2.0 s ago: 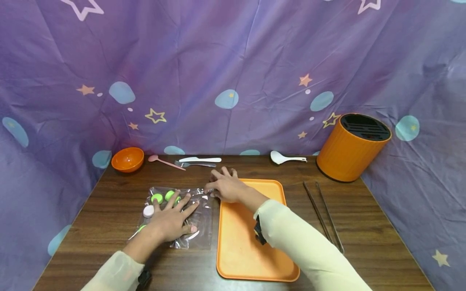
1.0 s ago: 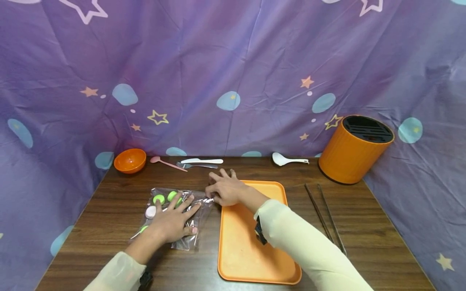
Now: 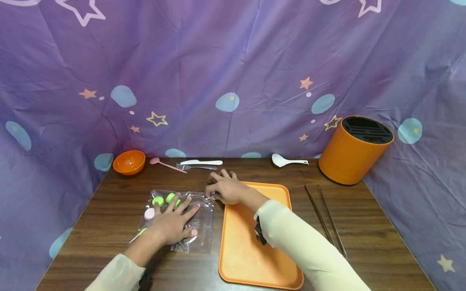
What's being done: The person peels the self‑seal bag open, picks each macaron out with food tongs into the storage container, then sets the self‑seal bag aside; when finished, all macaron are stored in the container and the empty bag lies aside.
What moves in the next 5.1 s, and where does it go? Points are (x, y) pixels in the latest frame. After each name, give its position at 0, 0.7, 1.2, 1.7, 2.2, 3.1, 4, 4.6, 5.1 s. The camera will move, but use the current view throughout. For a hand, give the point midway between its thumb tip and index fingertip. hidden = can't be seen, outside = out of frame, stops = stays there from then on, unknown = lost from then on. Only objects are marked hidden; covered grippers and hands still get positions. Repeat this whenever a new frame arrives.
right hand: (216, 197) (217, 196) (216, 194) (216, 193) (217, 193) (216, 192) (218, 194) (221, 199) (214, 206)

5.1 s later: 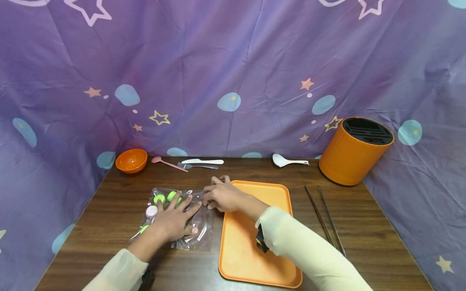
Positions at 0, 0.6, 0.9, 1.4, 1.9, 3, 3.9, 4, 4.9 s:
right hand: (214, 204) (229, 204) (213, 215) (224, 220) (219, 222) (224, 217) (223, 209) (223, 211) (237, 214)

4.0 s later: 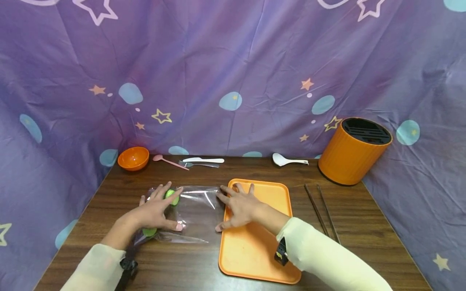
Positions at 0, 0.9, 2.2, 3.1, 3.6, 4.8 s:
metal food tongs: (325, 219) (325, 219) (325, 219) (325, 215) (285, 201) (240, 207)
left hand: (191, 206) (173, 210) (172, 206) (171, 200) unknown
right hand: (223, 208) (237, 212) (297, 206) (329, 209) (292, 203) (250, 205)

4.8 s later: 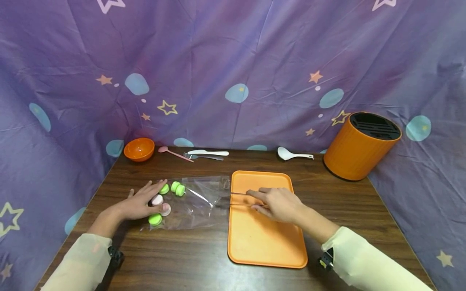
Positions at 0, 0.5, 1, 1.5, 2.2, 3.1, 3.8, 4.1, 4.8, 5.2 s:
metal food tongs: (245, 200) (249, 198) (240, 198) (221, 196) (214, 196) (256, 196) (284, 195) (279, 193) (284, 193) (278, 191)
green macaron: (180, 191) (180, 191) (180, 191) (180, 191) (181, 191) (220, 188) (248, 185) (244, 183) (249, 184) (245, 182)
right hand: (255, 198) (259, 197) (251, 197) (232, 196) (225, 195) (266, 198) (291, 197) (287, 196) (291, 194) (286, 193)

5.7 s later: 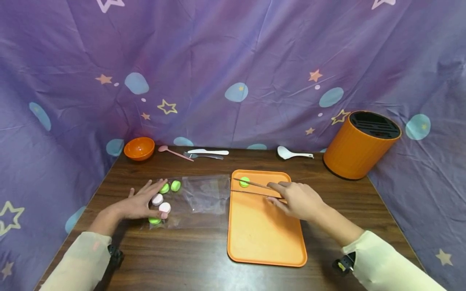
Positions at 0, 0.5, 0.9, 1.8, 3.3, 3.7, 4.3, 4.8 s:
metal food tongs: (266, 192) (242, 197) (225, 198) (208, 205) (223, 204) (245, 200) (283, 195) (290, 197)
pale pink macaron: (165, 208) (165, 208) (165, 208) (165, 208) (185, 202) (207, 195) (248, 181) (256, 182)
right hand: (274, 192) (252, 197) (236, 199) (224, 210) (239, 206) (259, 204) (298, 203) (302, 203)

